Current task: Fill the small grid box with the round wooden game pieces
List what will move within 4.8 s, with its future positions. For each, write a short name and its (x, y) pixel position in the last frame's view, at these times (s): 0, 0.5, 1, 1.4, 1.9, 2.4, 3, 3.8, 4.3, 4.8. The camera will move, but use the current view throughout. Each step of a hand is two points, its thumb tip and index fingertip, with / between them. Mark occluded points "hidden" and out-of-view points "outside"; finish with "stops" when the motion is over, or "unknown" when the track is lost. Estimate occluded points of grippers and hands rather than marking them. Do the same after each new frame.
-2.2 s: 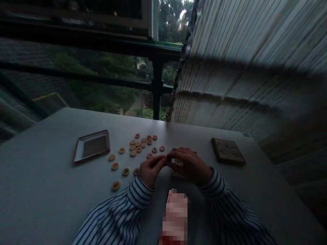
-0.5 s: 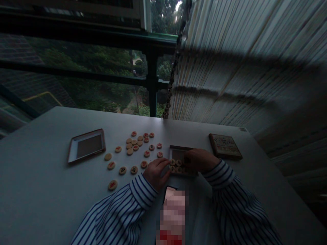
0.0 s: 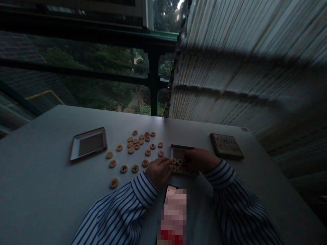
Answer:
left hand: (171, 169)/(173, 161) (171, 170)/(174, 162) (171, 171)/(174, 162) (171, 170)/(173, 162) (171, 170)/(173, 161) (159, 156)/(160, 152) (147, 153)/(146, 149) (130, 167)/(132, 160) (134, 169)/(137, 160) (134, 168)/(137, 159)
right hand: (188, 163)/(186, 162) (189, 164)/(187, 163) (188, 164)/(187, 163) (189, 164)/(187, 164) (189, 161)/(188, 161) (189, 148)/(188, 148) (191, 150)/(189, 151) (164, 164)/(163, 163) (155, 172)/(150, 170) (156, 171)/(152, 169)

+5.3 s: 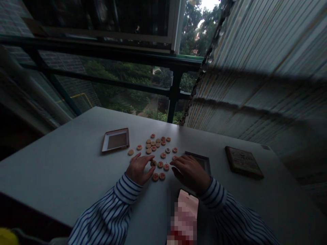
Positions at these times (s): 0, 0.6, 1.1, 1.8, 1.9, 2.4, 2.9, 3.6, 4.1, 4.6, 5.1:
round wooden piece with dark character: (153, 163) (167, 164) (177, 160) (191, 160) (191, 162) (192, 164) (191, 164) (192, 164) (192, 164) (191, 162) (202, 161)
left hand: (153, 167)/(155, 157) (167, 167)/(169, 157) (177, 163)/(179, 155) (191, 164)/(192, 155) (192, 166)/(192, 158) (191, 170)/(192, 161) (192, 169)/(192, 162) (192, 168)/(190, 163) (192, 167)/(189, 163) (191, 166)/(189, 163) (187, 165)/(186, 161)
right hand: (174, 169)/(170, 166) (186, 165)/(182, 161) (198, 160)/(194, 156) (205, 158)/(203, 158) (204, 159)/(202, 160) (197, 167)/(193, 164) (197, 168)/(193, 166) (197, 168)/(193, 166) (198, 166)/(193, 165) (194, 170)/(191, 163) (204, 168)/(200, 164)

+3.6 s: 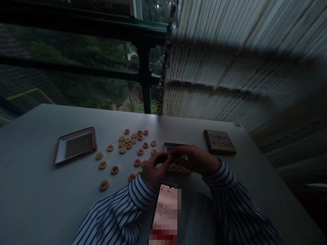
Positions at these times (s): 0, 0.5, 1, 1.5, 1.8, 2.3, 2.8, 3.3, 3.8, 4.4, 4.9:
round wooden piece with dark character: (170, 157) (170, 156) (170, 154) (181, 151) (185, 152) (187, 156) (186, 158) (186, 159) stops
right hand: (176, 160)/(171, 158) (176, 158)/(172, 157) (172, 163)/(169, 156) (183, 158)/(179, 154) (187, 157)/(184, 155) (189, 158)/(187, 157) (188, 160)/(187, 159) stops

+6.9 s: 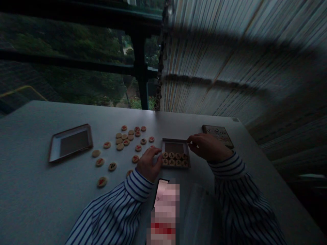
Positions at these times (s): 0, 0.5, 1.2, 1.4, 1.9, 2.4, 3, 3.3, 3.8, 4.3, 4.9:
left hand: (161, 156)/(162, 151) (161, 156)/(162, 152) (164, 165)/(165, 151) (163, 166)/(166, 151) (162, 165)/(166, 152) (165, 162)/(166, 150) (106, 172)/(105, 163) (99, 153)/(100, 146) (113, 143)/(114, 139) (121, 147)/(123, 143) (123, 148)/(124, 146)
right hand: (191, 145)/(187, 144) (189, 153)/(185, 153) (189, 163)/(187, 147) (189, 167)/(185, 148) (188, 166)/(184, 148) (189, 156)/(191, 145) (181, 154)/(179, 145) (159, 149)/(155, 142) (135, 139)/(131, 135) (130, 150)/(125, 145) (134, 149)/(130, 144)

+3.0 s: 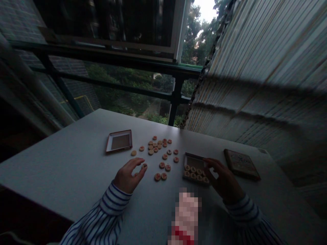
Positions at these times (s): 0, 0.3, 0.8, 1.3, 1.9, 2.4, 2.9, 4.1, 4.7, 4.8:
left hand: (145, 168)/(145, 161) (142, 152)/(142, 148) (148, 148)/(149, 144) (152, 152)/(153, 150) (153, 154)/(153, 152) (152, 152)/(153, 151) (152, 148)/(153, 146) (155, 150)/(157, 152) (152, 147)/(152, 145) (150, 146)/(150, 144)
right hand: (205, 169)/(203, 161) (187, 160)/(184, 153) (168, 148)/(165, 144) (160, 156)/(157, 152) (163, 156)/(160, 152) (163, 156)/(159, 152) (163, 155)/(160, 152) (156, 157)/(155, 150) (157, 157)/(157, 152) (158, 157)/(157, 152)

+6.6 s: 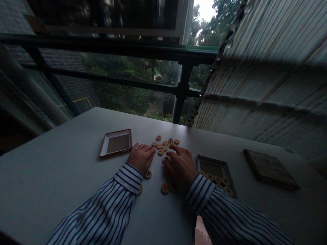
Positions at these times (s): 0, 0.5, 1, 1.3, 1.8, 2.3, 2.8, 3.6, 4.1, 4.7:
round wooden game piece: (154, 150) (153, 149) (154, 148) (155, 145) (155, 144) (157, 147) (161, 151) (159, 152) (150, 156) hidden
left hand: (153, 154)/(157, 151) (154, 153)/(157, 151) (155, 151)/(156, 150) (155, 147)/(156, 144) (154, 143)/(153, 141) (156, 146)/(157, 146) (160, 150)/(161, 151) (137, 134)/(139, 135) (134, 137)/(136, 136) (136, 155)/(137, 152)
right hand: (167, 160)/(166, 156) (167, 159)/(165, 154) (167, 159)/(165, 155) (167, 159)/(164, 153) (167, 159)/(164, 153) (166, 157)/(164, 150) (162, 157)/(161, 151) (160, 154)/(159, 153) (152, 156)/(153, 158) (152, 154)/(152, 152)

